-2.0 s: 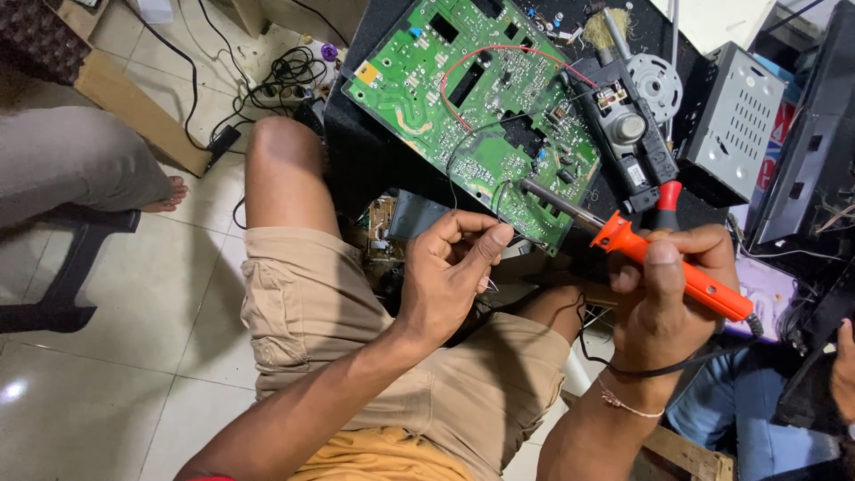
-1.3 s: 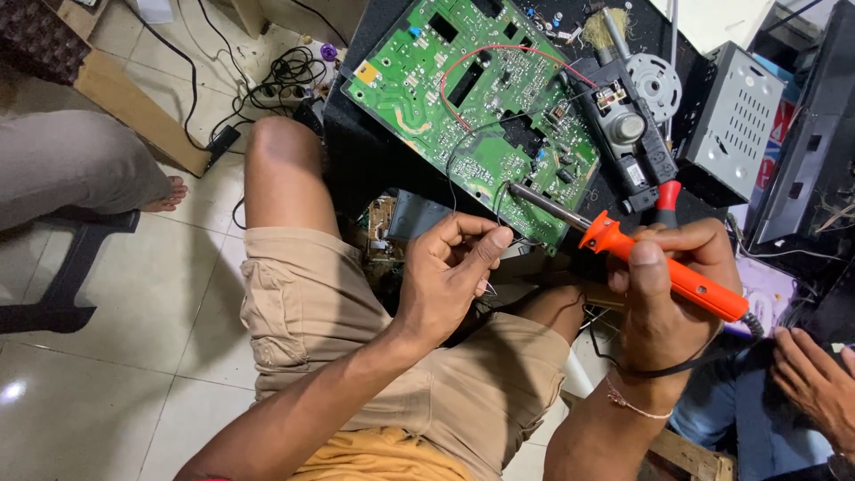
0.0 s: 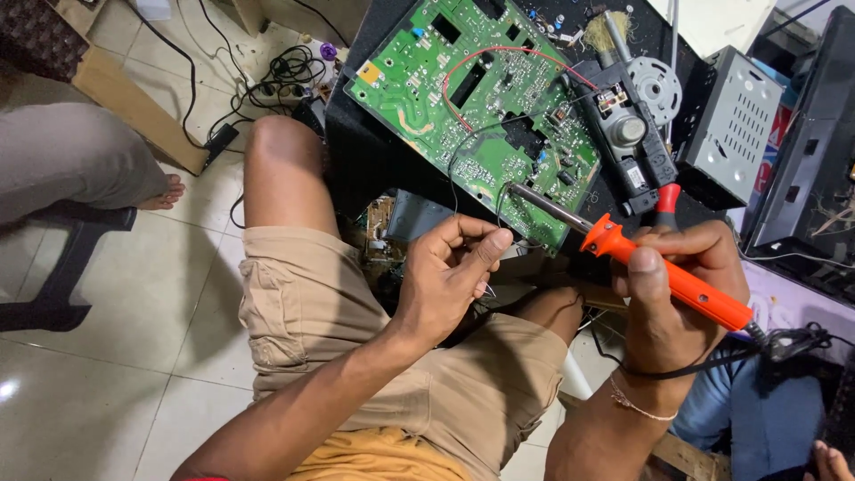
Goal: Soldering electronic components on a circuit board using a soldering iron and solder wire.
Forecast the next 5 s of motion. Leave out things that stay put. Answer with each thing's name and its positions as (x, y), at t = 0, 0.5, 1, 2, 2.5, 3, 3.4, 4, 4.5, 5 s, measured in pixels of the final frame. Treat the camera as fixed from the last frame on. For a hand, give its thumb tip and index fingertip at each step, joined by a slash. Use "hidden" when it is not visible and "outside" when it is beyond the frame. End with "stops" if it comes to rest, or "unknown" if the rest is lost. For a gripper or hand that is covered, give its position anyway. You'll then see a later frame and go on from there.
right hand: (643, 257)/(664, 253) (636, 255)/(657, 255) (640, 247)/(661, 252) (651, 241)/(673, 252) (657, 245)/(676, 254) (645, 244)/(665, 251) (633, 247)/(657, 254) (650, 251)/(668, 259) stops

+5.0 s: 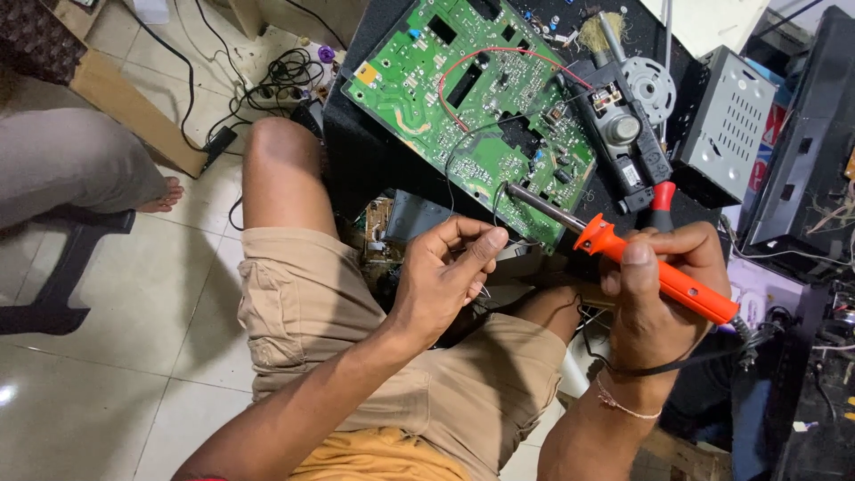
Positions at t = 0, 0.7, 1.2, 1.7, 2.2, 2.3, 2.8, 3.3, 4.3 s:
orange soldering iron: (621, 250) (621, 251) (625, 260) (651, 272) (710, 288) (714, 287) (677, 285) (666, 290) (728, 262)
short black wire: (496, 218) (496, 218) (495, 218) (497, 218) (514, 216) stops
left hand: (496, 242)/(498, 247) (497, 243)/(499, 248) (496, 242)/(499, 246) (497, 246)/(499, 247) (475, 296)/(480, 283) (478, 313)/(486, 287) (423, 325)/(414, 306) (415, 310)/(408, 327) (545, 178)/(543, 148)
right hand: (643, 247)/(660, 257) (642, 251)/(660, 257) (645, 260)/(665, 267) (678, 271)/(695, 281) (752, 299)/(754, 305) (755, 298)/(761, 302) (714, 296)/(714, 300) (698, 295)/(702, 298) (773, 274)/(769, 283)

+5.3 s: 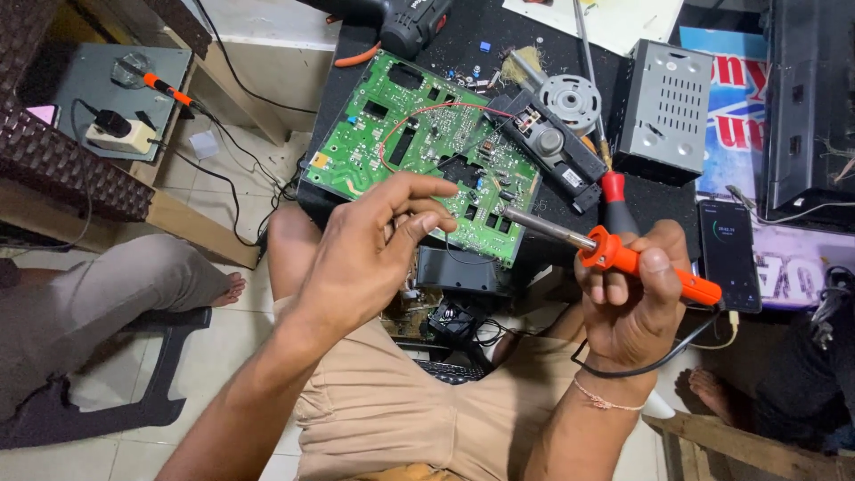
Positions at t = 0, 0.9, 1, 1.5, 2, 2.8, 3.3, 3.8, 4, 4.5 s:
orange soldering iron: (615, 254) (582, 258) (579, 256) (568, 258) (566, 258) (563, 255) stops
thin silver solder wire: (458, 224) (443, 201) (445, 200) (439, 206) (441, 213) stops
left hand: (433, 222)/(452, 189) (419, 212)/(434, 198) (418, 213)/(438, 197) (421, 216)/(426, 206) (423, 215)/(423, 213) stops
right hand: (653, 253)/(647, 256) (611, 264)/(618, 262) (602, 263)/(608, 257) (589, 263)/(594, 256) (590, 261)/(592, 256) (586, 260)/(588, 256) stops

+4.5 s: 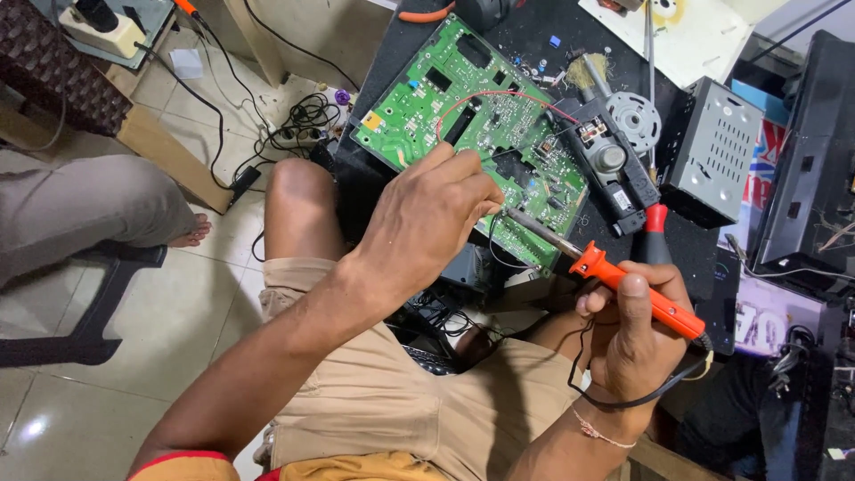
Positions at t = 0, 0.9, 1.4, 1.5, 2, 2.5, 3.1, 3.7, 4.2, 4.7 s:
thin silver solder wire: (504, 204) (505, 198) (495, 192) (496, 190) (493, 185) (490, 206) stops
left hand: (487, 202)/(488, 201) (480, 201)/(501, 196) (475, 192)/(502, 151) (479, 188)/(485, 165) (476, 185)/(491, 177) (473, 215)/(471, 196) (468, 200)/(476, 195) stops

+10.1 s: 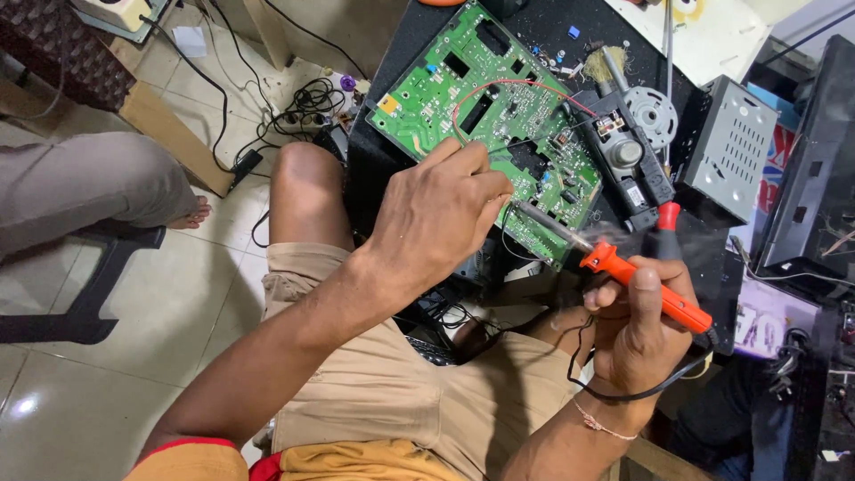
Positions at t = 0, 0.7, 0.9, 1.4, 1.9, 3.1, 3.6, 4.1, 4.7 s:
thin silver solder wire: (513, 199) (515, 200) (514, 200) (515, 200) (514, 199) (506, 194) (509, 196) (501, 187) (493, 197)
left hand: (502, 193)/(495, 195) (502, 196)/(495, 199) (504, 194)/(497, 197) (501, 199)/(499, 198) (502, 195)/(496, 197) (487, 197)/(490, 189) (490, 198)/(495, 189) (486, 186)/(477, 191) (483, 195)/(473, 194)

